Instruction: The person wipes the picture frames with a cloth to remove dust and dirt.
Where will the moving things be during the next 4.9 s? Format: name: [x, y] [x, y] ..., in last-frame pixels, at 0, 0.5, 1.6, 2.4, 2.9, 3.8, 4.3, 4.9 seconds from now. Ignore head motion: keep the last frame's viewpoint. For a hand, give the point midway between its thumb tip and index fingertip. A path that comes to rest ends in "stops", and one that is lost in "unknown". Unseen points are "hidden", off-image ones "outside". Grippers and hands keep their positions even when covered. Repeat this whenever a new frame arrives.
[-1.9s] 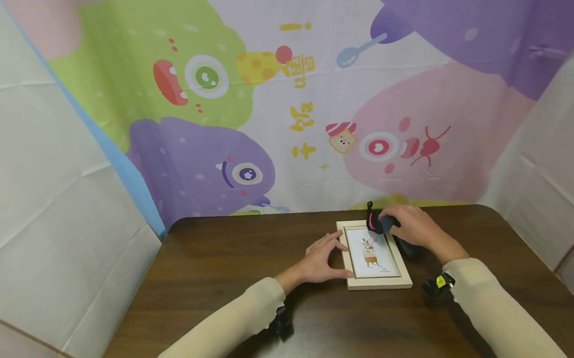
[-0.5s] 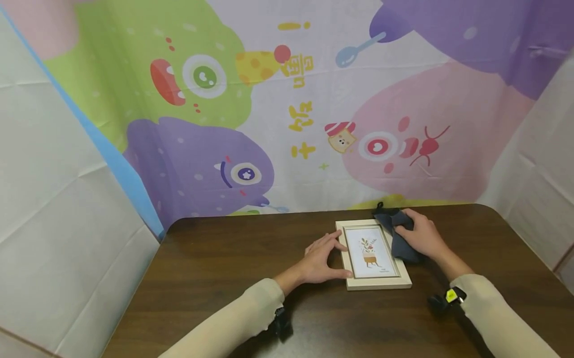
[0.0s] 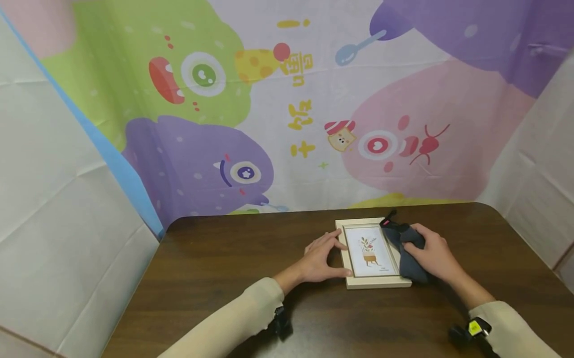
dark gray cloth with pink trim: [405, 250] [416, 268] [401, 241] [395, 228] [398, 241] [412, 265] [405, 251] [394, 229]
right hand: [395, 233] [402, 250] [390, 225] [383, 214] [388, 226] [395, 250] [390, 236] [381, 214]

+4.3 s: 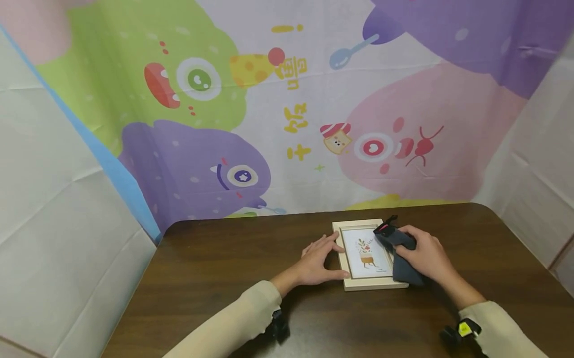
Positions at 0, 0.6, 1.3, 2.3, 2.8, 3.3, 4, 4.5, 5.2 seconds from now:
dark gray cloth with pink trim: [402, 253] [391, 230] [398, 225] [404, 274] [400, 280] [381, 288] [379, 289] [394, 286] [395, 288]
right hand: [387, 237] [378, 215] [388, 208] [388, 270] [383, 280] [362, 284] [357, 284] [376, 285] [375, 284]

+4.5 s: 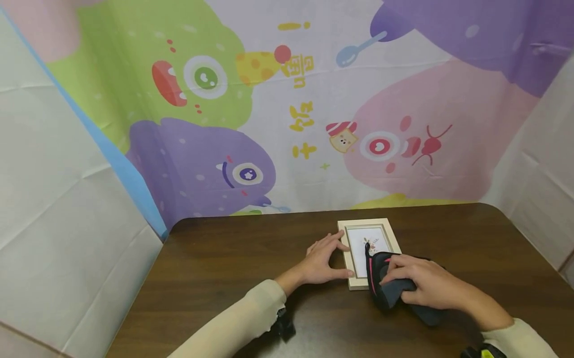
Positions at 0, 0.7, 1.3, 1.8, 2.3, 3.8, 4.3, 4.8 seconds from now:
dark gray cloth with pink trim: [399, 286] [400, 288] [382, 289] [386, 289] [400, 286] [407, 302] [412, 301] [380, 302]
right hand: [381, 284] [380, 284] [358, 284] [364, 285] [382, 281] [382, 301] [386, 301] [355, 304]

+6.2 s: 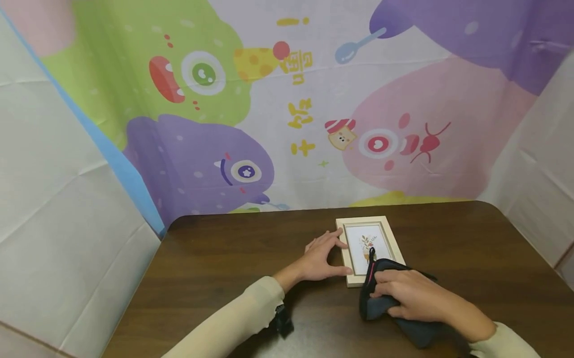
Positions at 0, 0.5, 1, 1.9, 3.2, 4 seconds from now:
dark gray cloth with pink trim: [395, 299] [381, 298] [383, 276] [393, 242] [428, 244] [433, 244]
right hand: [370, 300] [358, 288] [362, 270] [373, 231] [415, 254] [414, 257]

